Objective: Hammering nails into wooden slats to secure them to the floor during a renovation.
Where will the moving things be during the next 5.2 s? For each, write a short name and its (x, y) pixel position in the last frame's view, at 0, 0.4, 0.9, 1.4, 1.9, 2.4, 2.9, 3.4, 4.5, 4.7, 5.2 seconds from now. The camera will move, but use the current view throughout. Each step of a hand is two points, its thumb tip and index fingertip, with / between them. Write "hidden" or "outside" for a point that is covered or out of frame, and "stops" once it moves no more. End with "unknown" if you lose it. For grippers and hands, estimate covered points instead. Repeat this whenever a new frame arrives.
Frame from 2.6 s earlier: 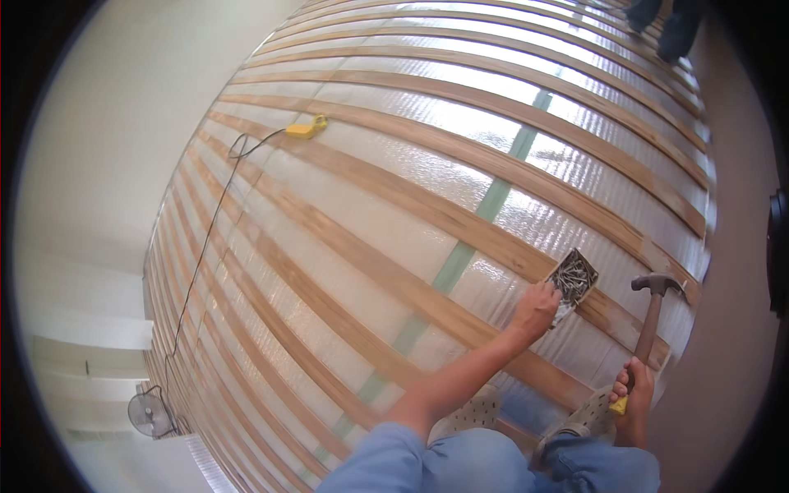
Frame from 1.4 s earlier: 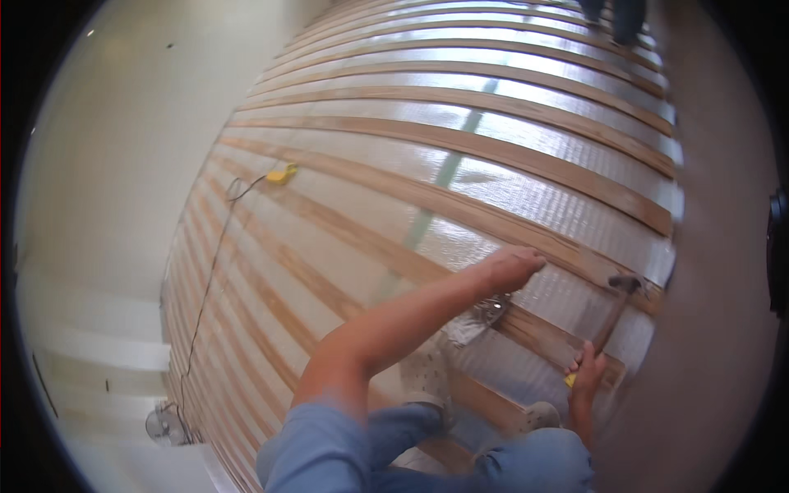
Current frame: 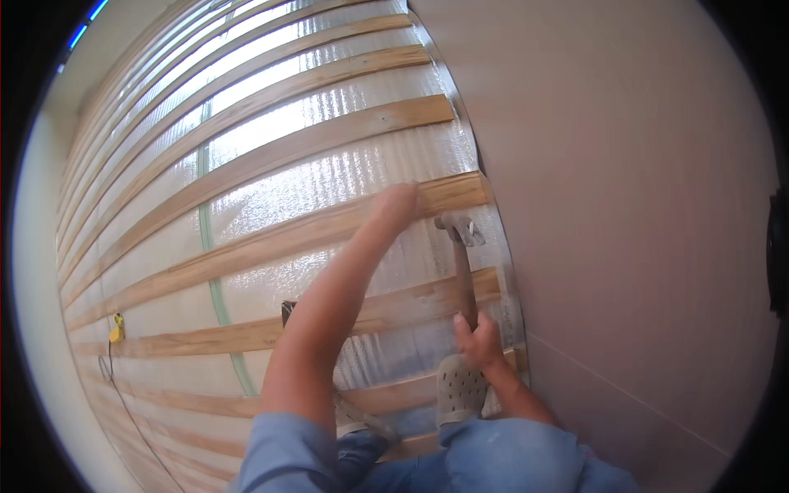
claw hammer with wooden handle: (464, 274) (442, 242) (443, 243) (448, 268) (442, 273) (442, 275) (439, 277) (444, 271) (443, 241) (545, 240) (570, 302)
steel nail: hidden hidden hidden hidden hidden (389, 216) (413, 201) stops
left hand: (424, 209)/(411, 202) (380, 223)/(378, 193) (381, 227)/(378, 196) (291, 301)/(283, 302) (311, 336)/(304, 335) (384, 219)/(380, 215) (397, 208)/(399, 203) (405, 205)/(405, 199) (363, 238)/(353, 202) stops
right hand: (457, 320)/(462, 320) (452, 273)/(453, 287) (449, 274)/(448, 288) (446, 297)/(450, 311) (442, 303)/(445, 317) (441, 304)/(441, 316) (439, 306)/(439, 319) (444, 303)/(443, 316) (445, 273)/(447, 292) (493, 298)/(476, 267) (496, 310)/(475, 273)

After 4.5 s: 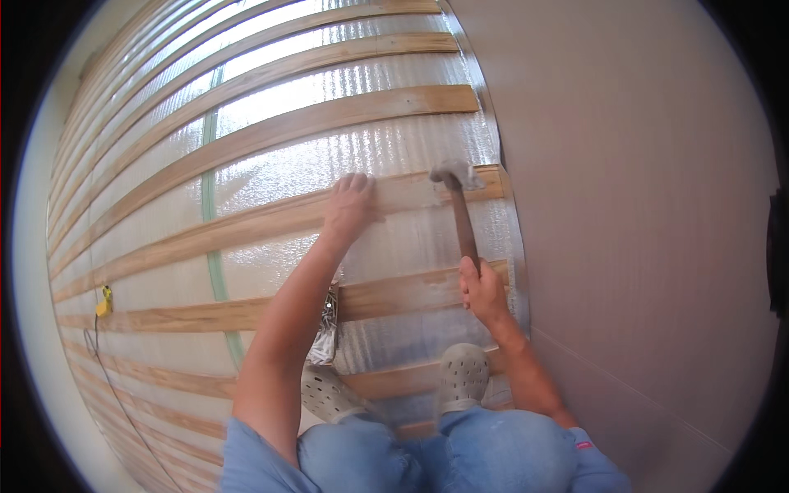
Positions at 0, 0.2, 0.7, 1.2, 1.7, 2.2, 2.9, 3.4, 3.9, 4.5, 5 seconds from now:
claw hammer with wooden handle: (465, 228) (576, 240) (594, 302) (533, 257) (461, 222) (477, 212) (510, 219) (478, 235) (490, 260) (459, 221) (360, 210)
small open box of nails and plugs: (325, 323) (325, 323) (325, 323) (325, 323) (325, 323) (325, 323) (325, 323) (325, 323) hidden hidden (321, 304)
left hand: (379, 217)/(374, 178) (381, 215)/(376, 178) (380, 217)/(372, 179) (389, 216)/(383, 176) (376, 220)/(370, 183) (380, 217)/(373, 178) (381, 217)/(374, 178) (389, 217)/(382, 180) (397, 190)/(398, 189) (389, 200)/(391, 190) (348, 321)/(305, 273)
right hand: (465, 261)/(462, 280) (525, 290)/(504, 259) (526, 303)/(503, 265) (486, 283)/(492, 266) (469, 251)/(466, 272) (482, 241)/(477, 266) (503, 267)/(477, 270) (478, 263)/(476, 282) (484, 293)/(487, 303) (461, 263)/(459, 266) (362, 246)/(369, 257)

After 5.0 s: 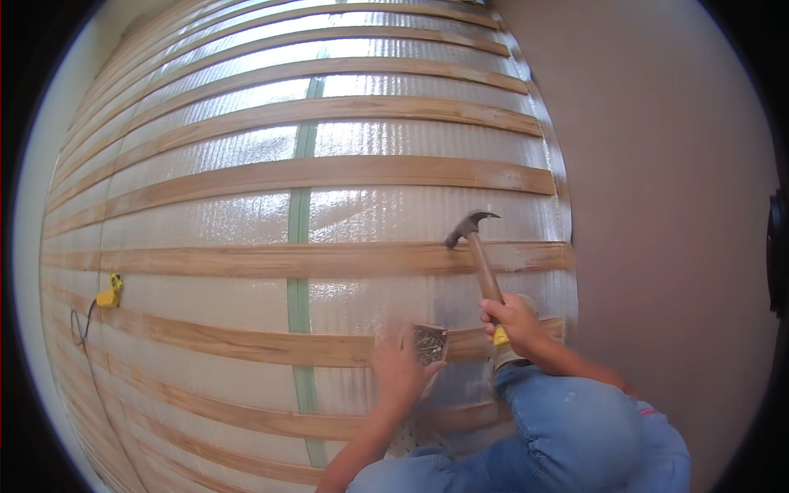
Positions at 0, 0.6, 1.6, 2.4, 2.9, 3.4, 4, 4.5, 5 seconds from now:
claw hammer with wooden handle: (485, 271) (429, 265) (480, 247) (510, 262) (506, 275) (503, 275) (505, 272) (530, 244) (534, 227)
small open box of nails and plugs: (427, 349) (417, 351) (412, 179) stops
small white plastic plug: hidden hidden hidden hidden (440, 184) (498, 183) (508, 187) (501, 187) (501, 187)
left hand: (442, 365)/(410, 319) (428, 377)/(407, 331) (416, 191)/(395, 147) (397, 199)/(395, 196) (434, 186)/(432, 182) (499, 180)/(494, 180) (503, 187)/(501, 190) (465, 196)/(474, 166) (464, 200)/(476, 169)
right hand: (485, 301)/(486, 311) (437, 299)/(442, 306) (488, 282)/(489, 289) (511, 295)/(510, 300) (500, 303)/(499, 305) (498, 304)/(498, 307) (498, 301)/(498, 304) (529, 276)/(524, 281) (532, 252)/(526, 256)

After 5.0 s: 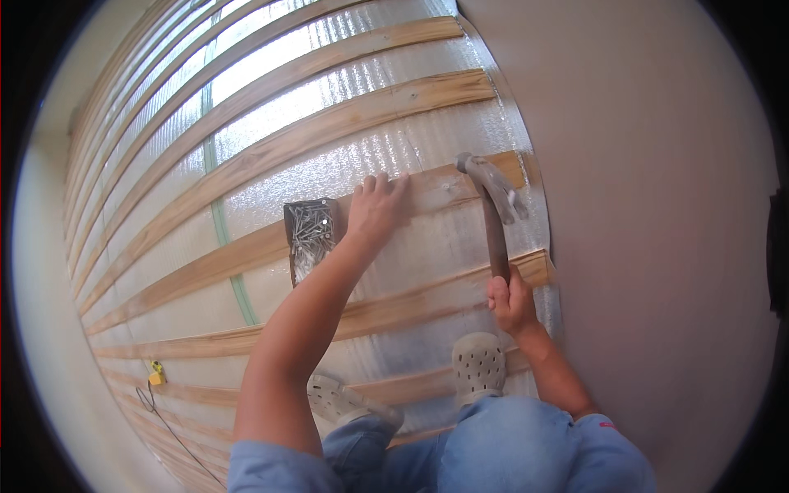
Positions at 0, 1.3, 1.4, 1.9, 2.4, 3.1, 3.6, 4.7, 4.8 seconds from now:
claw hammer with wooden handle: (496, 238) (484, 267) (483, 267) (476, 270) (476, 270) (480, 243) (605, 278) (485, 232) (483, 225)
steel nail: hidden (313, 195) (319, 189) (443, 174) (442, 177) (443, 181) (447, 183) hidden hidden
left hand: (401, 219)/(406, 176) (312, 194)/(314, 191) (323, 190)/(324, 186) (443, 173)/(438, 167) (440, 175)/(438, 167) (444, 189)/(440, 166) (396, 216)/(395, 183) (397, 224)/(395, 181) (393, 223)/(391, 181)
right hand: (491, 279)/(490, 275) (481, 305)/(488, 304) (478, 305)/(486, 305) (466, 307)/(471, 307) (466, 307)/(472, 304) (481, 282)/(480, 289) (545, 319)/(525, 285) (500, 274)/(501, 275) (500, 270)/(497, 277)

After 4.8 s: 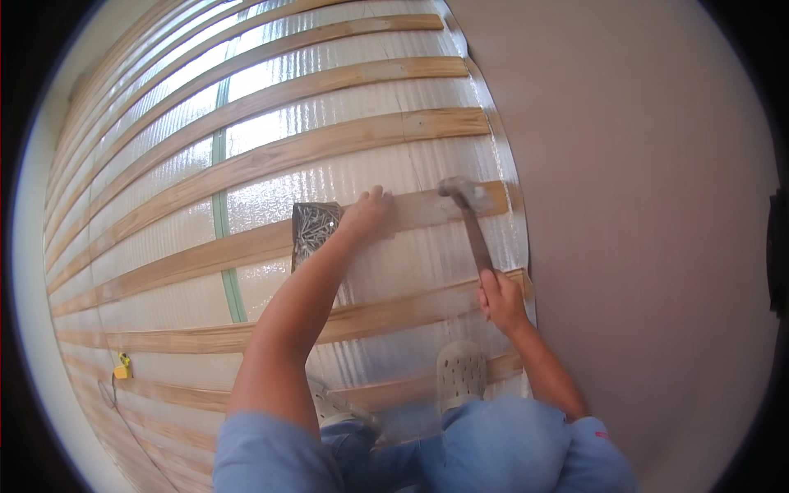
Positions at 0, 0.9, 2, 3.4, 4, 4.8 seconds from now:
claw hammer with wooden handle: (477, 240) (490, 240) (477, 241) (469, 270) (481, 283) (450, 204)
small open box of nails and plugs: (314, 234) (314, 234) (314, 234) (314, 234) (314, 224) (266, 143)
left hand: (390, 234)/(392, 194) (389, 231)/(390, 190) (392, 234)/(395, 192) (294, 231)/(279, 196) (325, 256)/(292, 220) (281, 168)/(255, 148)
right hand: (492, 280)/(486, 288) (493, 277)/(486, 282) (480, 272)/(484, 288) (465, 293)/(469, 295) (479, 308)/(490, 307) (452, 243)/(459, 257)

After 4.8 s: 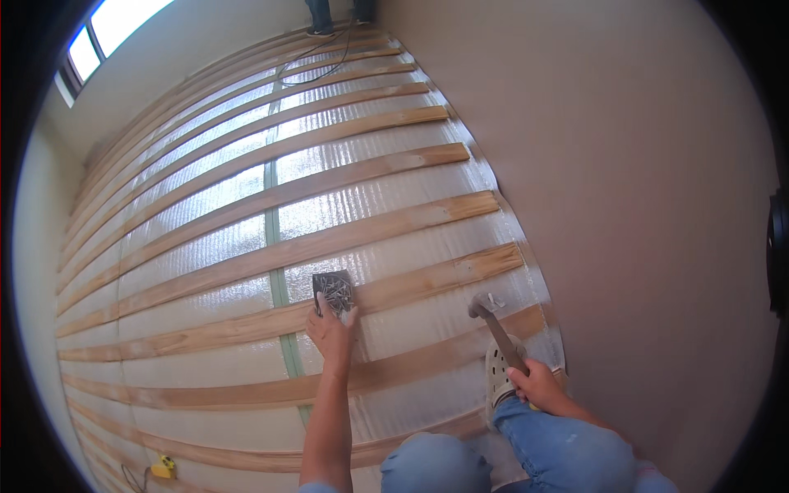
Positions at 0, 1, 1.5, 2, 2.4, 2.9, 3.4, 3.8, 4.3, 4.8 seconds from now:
claw hammer with wooden handle: (503, 341) (432, 320) (452, 301) (479, 299) (503, 304) (496, 310) (498, 306) (506, 302) (508, 301) (490, 299)
small white plastic plug: hidden hidden hidden hidden (366, 291) (468, 267) (475, 263) (471, 263) (471, 263) hidden
left hand: (346, 315)/(319, 298) (331, 333)/(330, 328) (331, 339)/(332, 338) (327, 344)/(327, 342) (357, 309)/(357, 305) (457, 277)/(455, 273) (464, 277)/(466, 276) (448, 292)/(442, 264) stops
right hand: (510, 372)/(514, 378) (444, 346)/(447, 350) (456, 328)/(458, 333) (482, 323)/(482, 328) (504, 328)/(505, 334) (495, 330)/(499, 335) (499, 327)/(501, 330) (514, 325)/(509, 332) (512, 323)/(508, 323) (503, 318)/(503, 325)

